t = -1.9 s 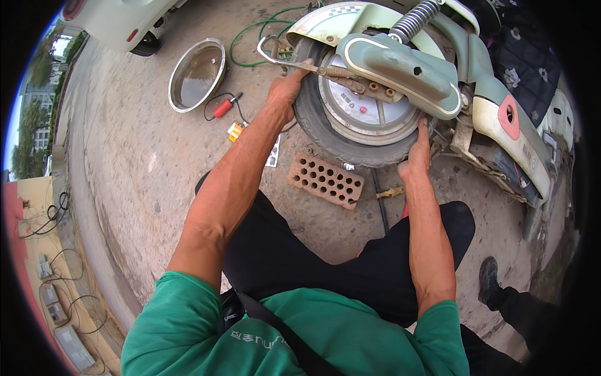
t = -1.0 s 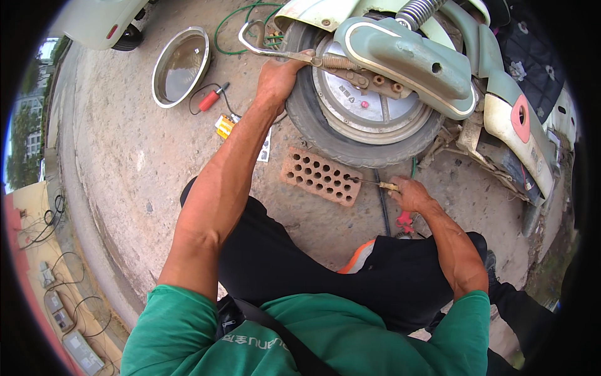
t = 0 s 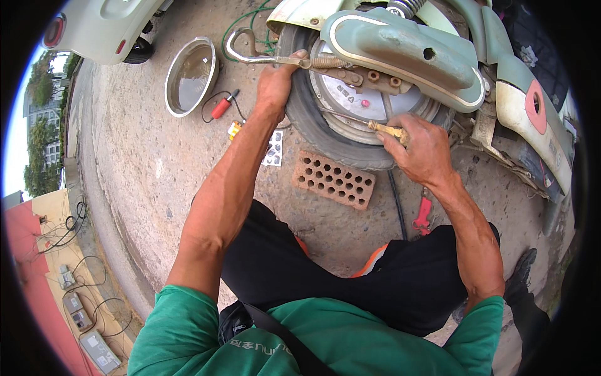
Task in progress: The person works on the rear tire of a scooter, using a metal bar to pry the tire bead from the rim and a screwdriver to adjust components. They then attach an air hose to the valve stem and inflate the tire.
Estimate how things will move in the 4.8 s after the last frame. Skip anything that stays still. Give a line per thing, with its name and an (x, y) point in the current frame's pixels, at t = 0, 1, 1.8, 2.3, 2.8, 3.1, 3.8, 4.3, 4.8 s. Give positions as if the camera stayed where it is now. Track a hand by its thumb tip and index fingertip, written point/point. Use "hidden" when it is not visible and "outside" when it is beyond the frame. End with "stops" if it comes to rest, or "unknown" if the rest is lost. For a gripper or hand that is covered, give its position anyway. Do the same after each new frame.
screwdriver with yellowish handle: (373, 125) (380, 125) (368, 121) (384, 120) (346, 97) (382, 125) (341, 154) (381, 134) (380, 131)
left hand: (301, 52)/(301, 61) (309, 89)/(270, 84) (298, 90)/(276, 99) (300, 91)/(259, 79) (318, 90)/(275, 76) (316, 89)/(269, 72) (309, 86)/(282, 97) (289, 118)/(311, 94) (289, 114)/(306, 98)
right hand: (382, 137)/(394, 129) (379, 131)/(390, 122) (364, 128)/(377, 116) (376, 127)/(389, 119) (347, 109)/(352, 109) (384, 134)/(390, 123) (339, 161)/(352, 146) (379, 138)/(391, 128) (374, 135)/(389, 125)

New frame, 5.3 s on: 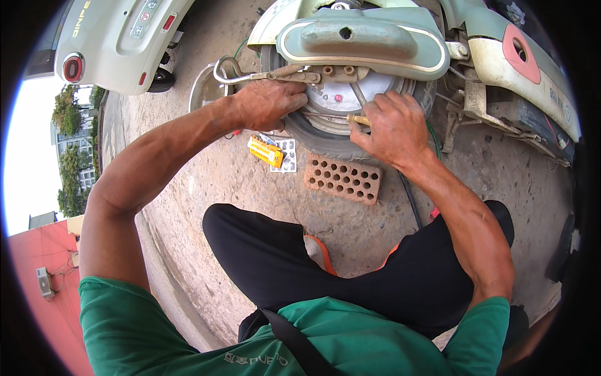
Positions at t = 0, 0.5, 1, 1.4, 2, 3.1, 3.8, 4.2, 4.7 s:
screwdriver with yellowish handle: (351, 118) (344, 118) (339, 114) (341, 111) (346, 110) (356, 118) (324, 120) (311, 126) (293, 144)
left hand: (281, 121)/(293, 105) (277, 124)/(289, 106) (277, 122)/(290, 107) (272, 115)/(261, 96) (294, 77)/(292, 82) (304, 80)/(306, 81) (307, 77)/(300, 75) (312, 76)/(298, 80) (311, 77)/(297, 80)
right hand: (355, 124)/(372, 114) (351, 123)/(365, 118) (347, 120)/(360, 115) (357, 112)/(360, 108) (350, 115)/(365, 107) (367, 125)/(366, 118) (332, 129)/(339, 113) (313, 151)/(327, 121) (278, 196)/(301, 150)

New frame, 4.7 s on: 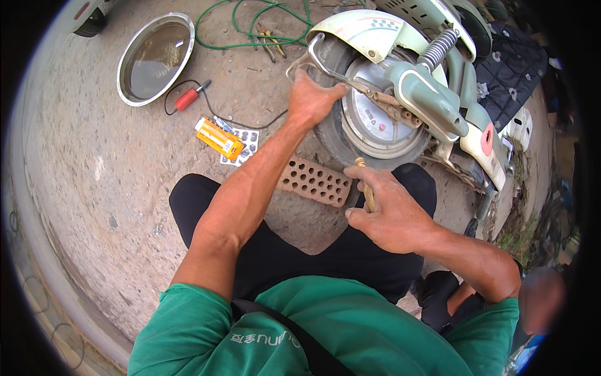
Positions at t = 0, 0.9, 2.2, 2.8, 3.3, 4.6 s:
screwdriver with yellowish handle: (361, 164) (328, 166) (322, 172) (323, 177) (318, 182) (323, 184)
left hand: (344, 89)/(309, 78) (341, 88)/(309, 75) (336, 95)/(298, 92) (326, 93)/(300, 88) (299, 79)/(285, 106) (290, 79)/(282, 101)
right hand: (352, 214)/(355, 168) (294, 217)/(299, 178) (299, 234)/(303, 193) (316, 239)/(315, 208) (317, 234)/(304, 202) (328, 228)/(323, 204)

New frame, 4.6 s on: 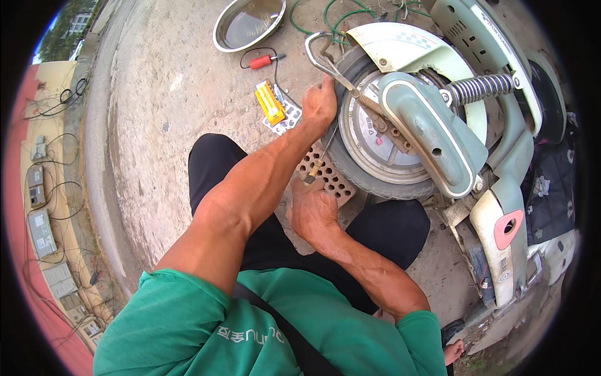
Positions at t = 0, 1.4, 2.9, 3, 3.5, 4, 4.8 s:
screwdriver with yellowish handle: (314, 172) (315, 172) (311, 171) (310, 169) (304, 203) (349, 203) (349, 203)
right hand: (296, 210)/(304, 188) (288, 205)/(298, 183) (291, 203)/(293, 188) (294, 199)/(293, 184) (285, 238)/(286, 222) (335, 142)/(340, 126) (374, 246)/(373, 243)

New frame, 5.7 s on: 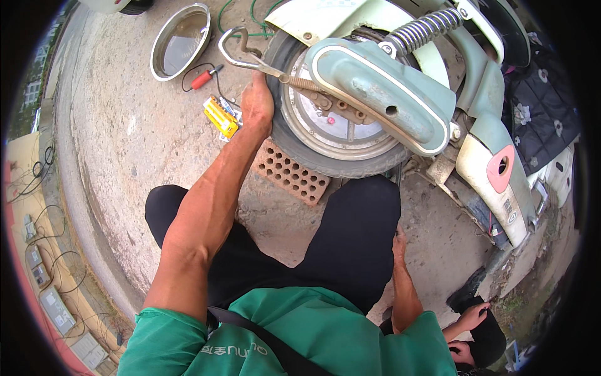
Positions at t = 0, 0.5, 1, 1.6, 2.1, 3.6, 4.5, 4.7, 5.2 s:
long dark metal pry bar: (398, 179) (402, 226) (358, 183) (352, 164) (359, 160) (391, 168) (409, 171) (407, 164) (408, 166)
left hand: (254, 69)/(265, 86) (260, 68)/(266, 84) (267, 67)/(267, 84) (285, 68)/(268, 80) (297, 88)/(280, 74) (294, 92)/(278, 76) (291, 90)/(278, 76) (293, 92)/(278, 76) (290, 88)/(277, 74)
right hand: (392, 225)/(387, 222) (401, 263)/(401, 256) (368, 233)/(372, 210) (365, 212)/(370, 188) (373, 205)/(377, 181) (425, 261)/(428, 276) (442, 252)/(447, 272) (442, 244)/(447, 263) (443, 243)/(449, 263)

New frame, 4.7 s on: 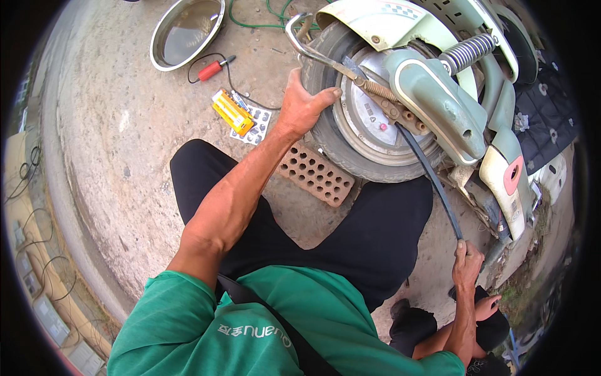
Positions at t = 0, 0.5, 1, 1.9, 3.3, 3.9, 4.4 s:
long dark metal pry bar: (427, 166) (428, 168) (426, 163) (415, 165) (423, 168) (418, 166) (416, 167)
right hand: (461, 240)/(463, 256) (462, 239)/(465, 256) (457, 239)/(460, 256) (457, 253)/(462, 270) (459, 266)/(461, 284) (462, 249)/(469, 265) (461, 248)/(470, 263)

